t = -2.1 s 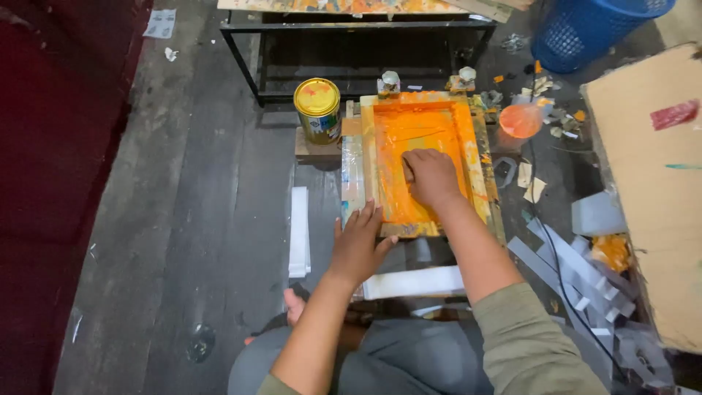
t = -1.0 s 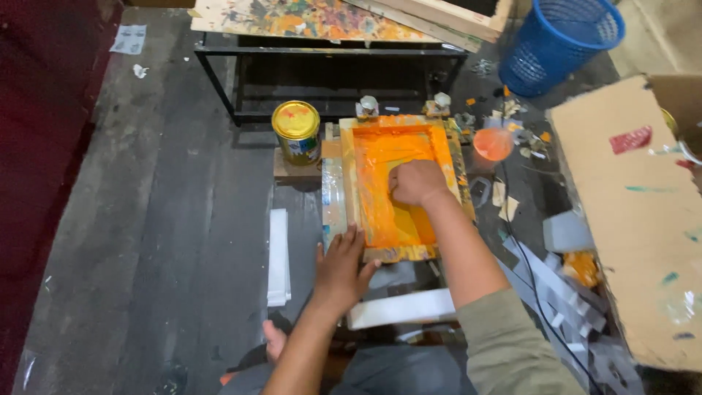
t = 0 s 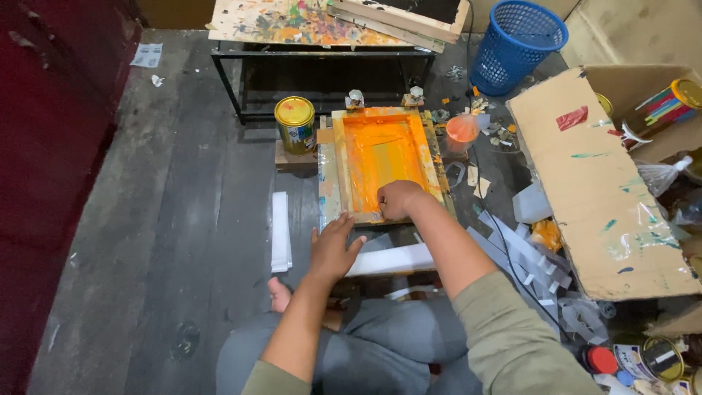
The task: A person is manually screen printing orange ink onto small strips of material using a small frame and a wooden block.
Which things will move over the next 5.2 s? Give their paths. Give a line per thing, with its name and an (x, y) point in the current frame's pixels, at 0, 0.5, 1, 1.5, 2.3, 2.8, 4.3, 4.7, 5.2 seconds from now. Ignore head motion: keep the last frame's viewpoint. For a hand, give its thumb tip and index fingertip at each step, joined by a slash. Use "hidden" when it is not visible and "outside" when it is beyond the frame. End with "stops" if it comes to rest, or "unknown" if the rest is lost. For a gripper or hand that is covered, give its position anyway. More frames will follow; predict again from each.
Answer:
wooden block squeegee: (383, 201) (376, 154) (383, 185) (395, 199) (379, 173) (390, 209) (394, 201) (393, 169) (378, 161)
left hand: (363, 238)/(352, 219) (362, 222)/(358, 211) (363, 230)/(355, 213) (361, 235)/(355, 218) (374, 226)/(360, 208) (371, 236)/(355, 218) (366, 239)/(358, 222) (365, 236)/(358, 218) (370, 224)/(357, 206)
right hand: (388, 207)/(383, 204) (380, 157)/(387, 156) (389, 188)/(389, 189) (399, 198)/(394, 201) (387, 178)/(378, 171) (400, 215)/(383, 205) (403, 204)/(393, 204) (403, 176)/(391, 172) (380, 166)/(379, 163)

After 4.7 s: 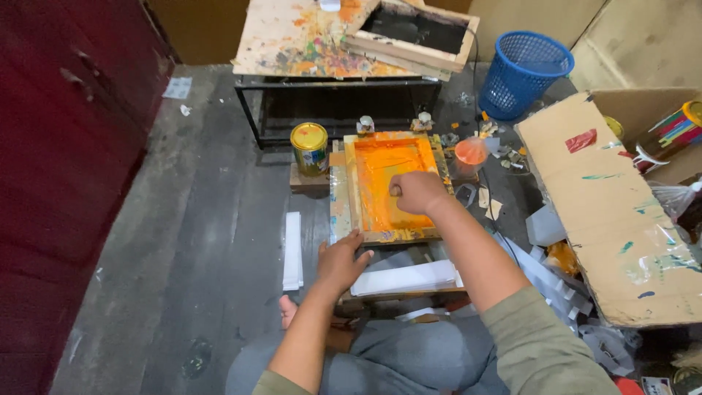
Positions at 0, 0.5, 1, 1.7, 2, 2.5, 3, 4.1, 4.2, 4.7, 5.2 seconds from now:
wooden screen printing frame with orange ink: (395, 187) (392, 178) (398, 186) (403, 183) (399, 183) (403, 182) (416, 165) (403, 180) (401, 183) (415, 184) (415, 184)
wooden block squeegee: (396, 189) (381, 175) (390, 215) (434, 216) (457, 217) stops
single translucent strip: hidden hidden hidden hidden hidden hidden hidden (388, 256) (390, 259) (404, 252) (427, 248)
left hand: (368, 253)/(362, 236) (373, 242)/(361, 224) (363, 252)/(363, 236) (361, 253)/(351, 234) (348, 246)/(342, 233) (334, 255)/(324, 233) (403, 250)/(402, 232) (362, 277)/(368, 263) (362, 276)/(369, 262) (370, 266)/(365, 247) (376, 255)/(370, 235)
right hand: (406, 196)/(394, 191) (386, 186)/(385, 184) (395, 222)/(392, 222) (440, 225)/(425, 202) (418, 249)/(417, 214) (417, 241)/(418, 204) (421, 214)/(431, 191) (416, 235)/(414, 204) (415, 238)/(411, 207) (428, 261)/(419, 229) (474, 245)/(447, 215)

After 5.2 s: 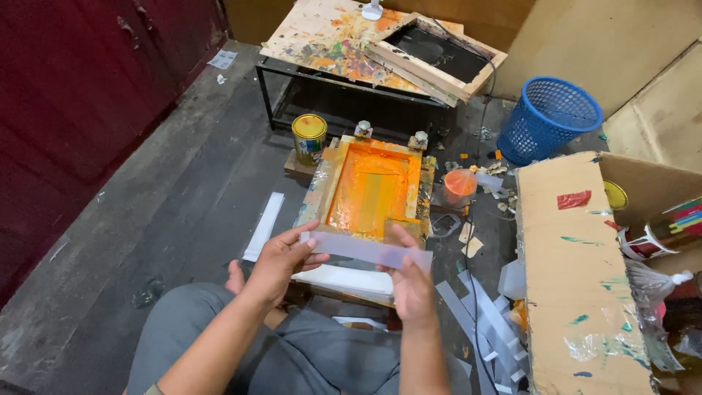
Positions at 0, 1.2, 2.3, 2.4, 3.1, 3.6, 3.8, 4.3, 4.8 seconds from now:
single translucent strip: (365, 250) (359, 249) (337, 236) (331, 236) (346, 253) (339, 239) (357, 238) (347, 241) (343, 262)
left hand: (313, 241)/(318, 223) (305, 234)/(304, 236) (277, 219)/(306, 212) (297, 221)/(325, 208) (391, 237)/(402, 228) (338, 220)/(362, 209) (310, 211)/(331, 198) (315, 229)/(311, 227) (298, 257)/(300, 257)
right hand: (407, 258)/(398, 226) (373, 246)/(363, 232) (389, 242)/(380, 228) (389, 243)/(379, 228) (381, 250)/(373, 234) (406, 248)/(401, 230) (419, 246)/(416, 229) (398, 248)/(399, 234) (388, 258)/(386, 249)

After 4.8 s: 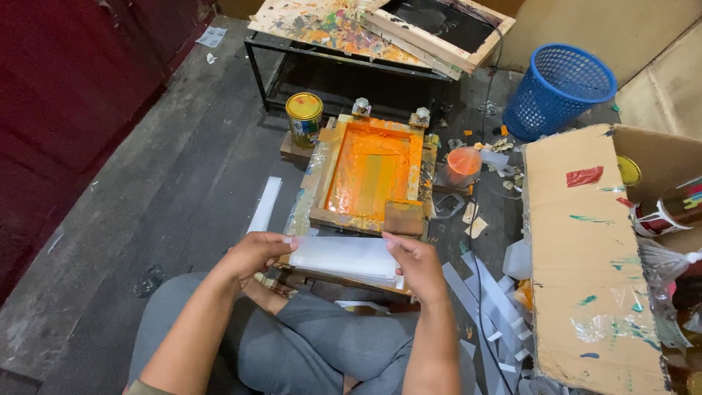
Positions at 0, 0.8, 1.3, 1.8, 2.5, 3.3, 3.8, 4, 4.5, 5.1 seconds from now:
single translucent strip: (342, 249) (355, 235) (357, 223) (375, 232) (384, 255) (381, 251) (378, 247) (360, 241) (333, 233) (312, 232)
left hand: (295, 245)/(297, 245) (297, 239)/(306, 212) (294, 237)/(302, 204) (306, 239)/(311, 211) (339, 255)/(335, 227) (344, 260)/(342, 244) (318, 246)/(314, 225) (303, 241)/(297, 218) (278, 231)/(266, 216) (260, 227)/(245, 218)
right hand: (389, 245)/(386, 235) (424, 257)/(415, 238) (436, 258)/(428, 220) (410, 259)/(405, 205) (349, 254)/(351, 208) (353, 250)/(341, 217) (369, 246)/(359, 214) (372, 244)/(363, 213) (379, 244)/(366, 214) (369, 245)/(364, 228)

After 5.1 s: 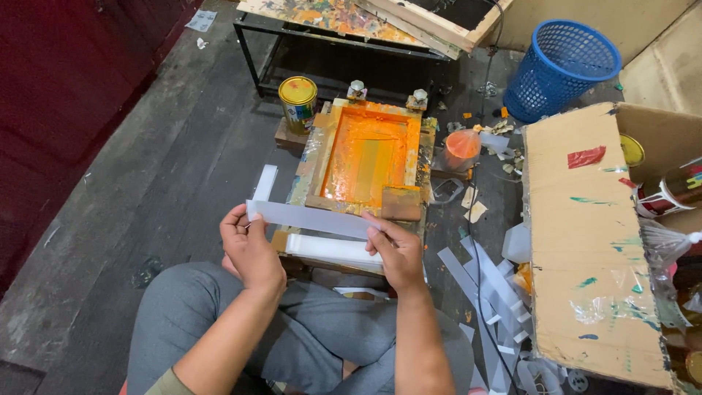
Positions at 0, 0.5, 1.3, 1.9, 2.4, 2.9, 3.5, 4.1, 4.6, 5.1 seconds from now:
single translucent strip: (311, 218) (313, 213) (330, 213) (328, 208) (331, 211) (320, 217) (324, 223) (327, 225) (283, 185) (269, 169)
left hand: (259, 214)/(243, 206) (266, 215)/(253, 203) (270, 211)/(261, 201) (268, 203)/(258, 192) (267, 201)/(285, 181) (361, 220)/(367, 201) (344, 223)/(336, 219) (279, 231)/(281, 230) (255, 202)/(257, 198) (264, 211)/(264, 206)
right hand: (369, 231)/(364, 214) (379, 225)/(374, 212) (382, 220)/(378, 216) (388, 224)/(382, 210) (394, 223)/(388, 208) (382, 231)/(373, 216) (388, 235)/(380, 217) (387, 225)/(380, 213) (310, 176)/(312, 166) (275, 141)/(274, 131)

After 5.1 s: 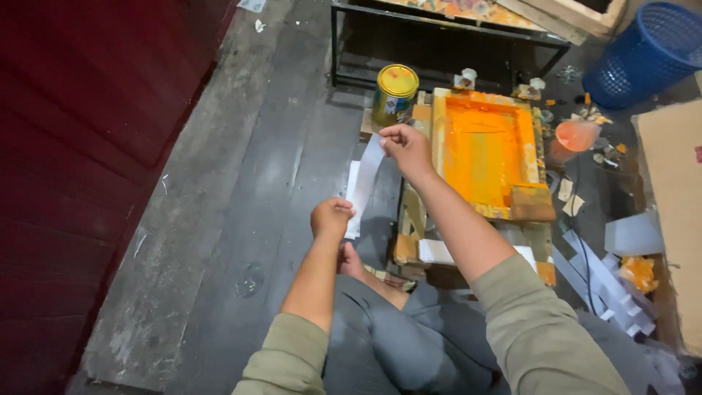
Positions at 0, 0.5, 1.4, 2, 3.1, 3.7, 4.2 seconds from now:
single translucent strip: (367, 173) (355, 183) (351, 198) (351, 199) (367, 204) stops
left hand: (351, 215)/(350, 210) (345, 218)/(349, 215) (370, 233)/(358, 220) (372, 237)/(360, 222) (380, 205)/(362, 174) (444, 273)/(437, 222) (439, 278)/(434, 249)
right hand: (382, 144)/(381, 134) (367, 154)/(359, 145) (349, 184)/(347, 168) (345, 182)/(348, 166) (468, 221)/(472, 195) (492, 271)/(491, 234) (487, 279)/(480, 258)

